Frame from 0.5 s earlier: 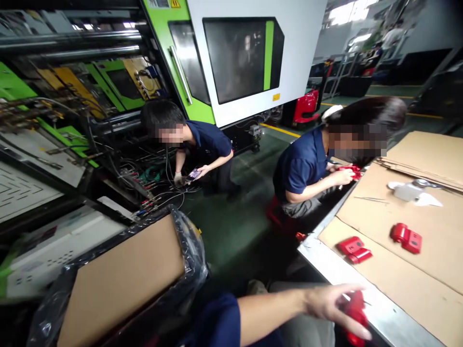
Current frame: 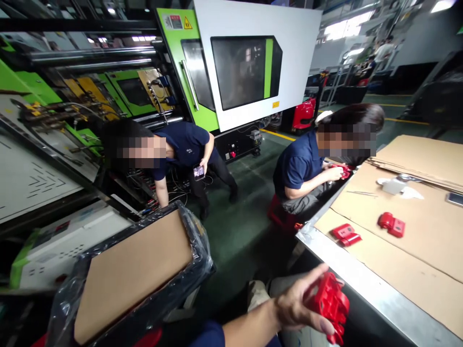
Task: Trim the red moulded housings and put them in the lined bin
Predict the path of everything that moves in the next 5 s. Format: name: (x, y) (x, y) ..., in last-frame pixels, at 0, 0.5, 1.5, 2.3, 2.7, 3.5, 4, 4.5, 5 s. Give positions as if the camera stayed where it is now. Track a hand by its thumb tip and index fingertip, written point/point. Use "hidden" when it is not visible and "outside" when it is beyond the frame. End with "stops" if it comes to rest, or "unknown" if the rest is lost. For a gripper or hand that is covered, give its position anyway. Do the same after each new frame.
red moulded housing: (329, 307) (368, 325) outside outside outside hidden hidden outside outside
left hand: (327, 342)/(326, 265) outside/(360, 276) outside/(393, 309) outside/(384, 313) outside/(373, 316) unknown

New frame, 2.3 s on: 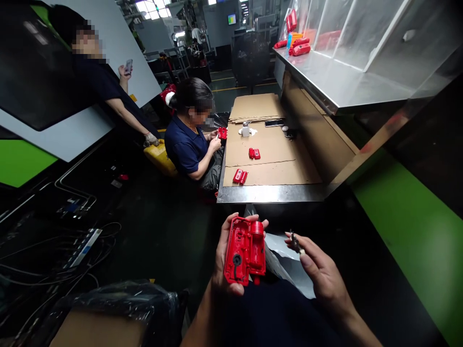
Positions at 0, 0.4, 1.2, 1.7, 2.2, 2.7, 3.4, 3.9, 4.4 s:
red moulded housing: (245, 251) (258, 254) hidden hidden (257, 249) (272, 264) (280, 302) (287, 305) (248, 251)
white-handled cutters: (296, 245) (278, 249) (273, 245) (270, 247) (269, 253) (286, 252) (297, 278) (344, 332) (371, 288)
left hand: (239, 300)/(237, 217) (278, 297)/(239, 223) unknown
right hand: (300, 255)/(288, 236) (276, 254)/(273, 232) (274, 250)/(271, 229) (270, 254)/(268, 233) (270, 259)/(267, 240) (285, 259)/(281, 249) (291, 278)/(292, 280) (328, 333)/(325, 332) (380, 296)/(368, 296)

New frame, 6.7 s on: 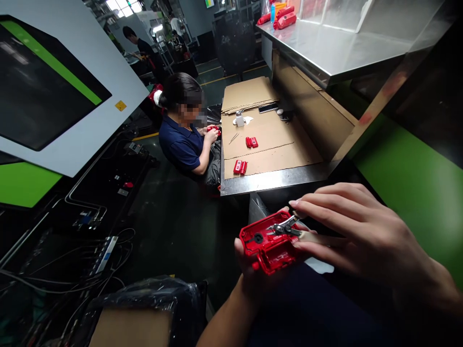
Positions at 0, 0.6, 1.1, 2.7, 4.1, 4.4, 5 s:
red moulded housing: (271, 243) (271, 244) (304, 247) hidden hidden hidden hidden
red moulded housing: (240, 168) (240, 168) (240, 168) (235, 187) (269, 219) (274, 220) (274, 219)
white-handled cutters: (293, 228) (324, 223) (313, 221) hidden (282, 225) (285, 225) (301, 224)
left hand: (232, 238)/(289, 222) (263, 236)/(277, 231) (312, 261)/(304, 244) (214, 193)/(235, 174) (262, 254)/(268, 196) (268, 249)/(276, 197) (261, 243)/(272, 193)
right hand: (298, 240)/(296, 206) (315, 228)/(322, 227) (310, 214)/(307, 215) unknown

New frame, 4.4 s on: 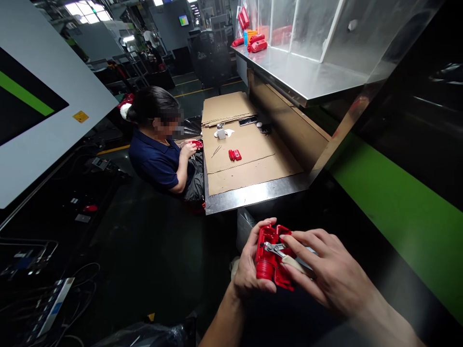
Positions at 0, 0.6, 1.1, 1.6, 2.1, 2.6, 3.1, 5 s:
red moulded housing: (275, 256) (274, 256) (266, 254) (265, 258) (267, 259) (271, 258) (264, 245) hidden
white-handled cutters: (284, 254) (302, 253) (293, 260) (275, 270) (276, 272) (279, 269) (308, 288) (338, 222)
left hand: (273, 297)/(271, 222) (264, 290)/(266, 218) (227, 238)/(267, 213) (230, 233)/(274, 213) (233, 233)/(276, 214) (241, 231)/(284, 216) (239, 252)/(251, 208) unknown
right hand: (287, 262)/(281, 240) (302, 262)/(298, 235) (302, 271)/(296, 239) (292, 270)/(280, 260) (294, 271)/(281, 261) (296, 268)/(286, 263) (296, 306)/(301, 267) (339, 236)/(328, 214)

